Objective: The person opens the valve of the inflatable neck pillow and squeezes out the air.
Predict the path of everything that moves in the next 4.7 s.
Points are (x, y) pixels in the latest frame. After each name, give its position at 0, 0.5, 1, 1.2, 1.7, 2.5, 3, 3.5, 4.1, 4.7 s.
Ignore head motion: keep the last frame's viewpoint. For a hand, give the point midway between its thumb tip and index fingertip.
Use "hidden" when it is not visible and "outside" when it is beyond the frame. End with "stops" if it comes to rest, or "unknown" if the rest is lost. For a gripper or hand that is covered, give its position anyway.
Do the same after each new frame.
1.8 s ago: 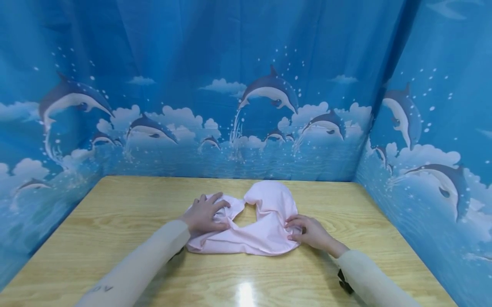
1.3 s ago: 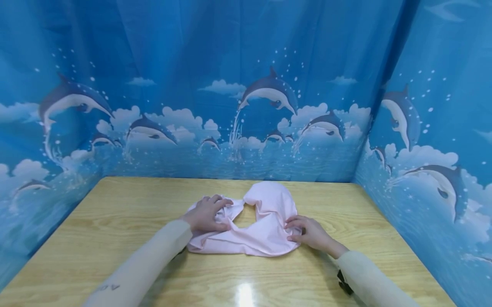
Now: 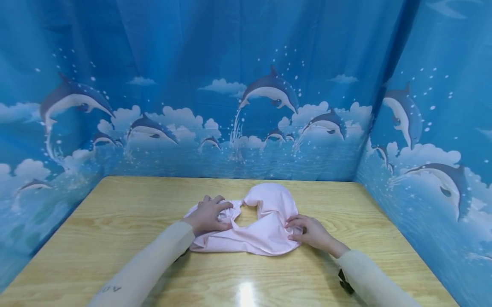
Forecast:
left hand: (233, 217) (229, 218) (216, 232) (212, 237) (216, 232) (220, 225) (223, 219) (224, 222) stops

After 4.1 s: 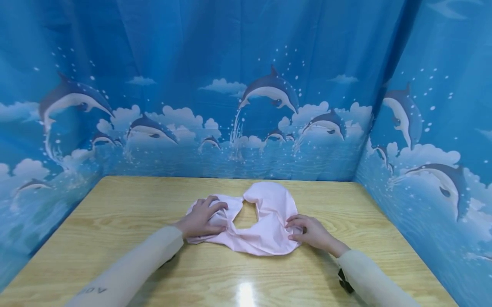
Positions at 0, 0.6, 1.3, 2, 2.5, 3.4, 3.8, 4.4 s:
left hand: (227, 220) (227, 223) (208, 221) (219, 229) (224, 232) (233, 229) (236, 229) (240, 234)

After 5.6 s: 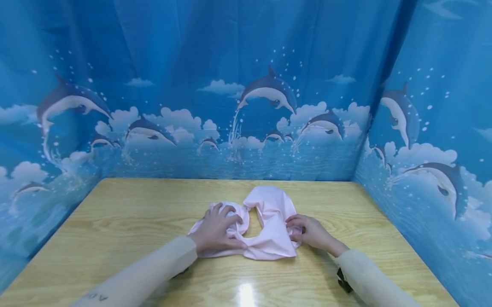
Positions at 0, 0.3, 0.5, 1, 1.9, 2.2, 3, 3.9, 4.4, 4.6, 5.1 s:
left hand: (243, 235) (245, 233) (244, 232) (249, 223) (253, 224) (253, 226) (249, 232) (251, 232) (254, 230) (253, 231) (250, 229)

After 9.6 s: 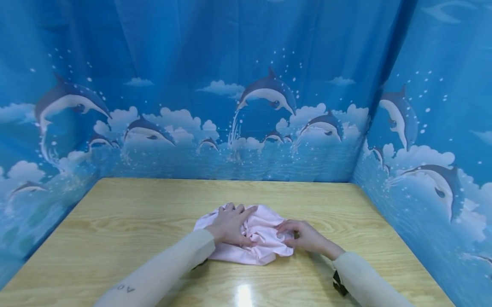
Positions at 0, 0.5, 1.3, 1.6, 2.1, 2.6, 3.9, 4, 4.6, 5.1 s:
left hand: (256, 226) (254, 230) (252, 231) (255, 229) (254, 230) (256, 232) (252, 235) (252, 235) (251, 237) (245, 242)

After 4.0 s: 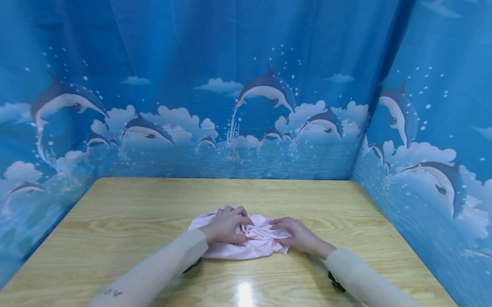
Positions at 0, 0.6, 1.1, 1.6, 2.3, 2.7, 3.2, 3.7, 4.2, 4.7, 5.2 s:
left hand: (251, 234) (251, 236) (244, 241) (245, 239) (243, 237) (243, 237) (239, 238) (241, 237) (240, 237) (241, 233) (235, 240)

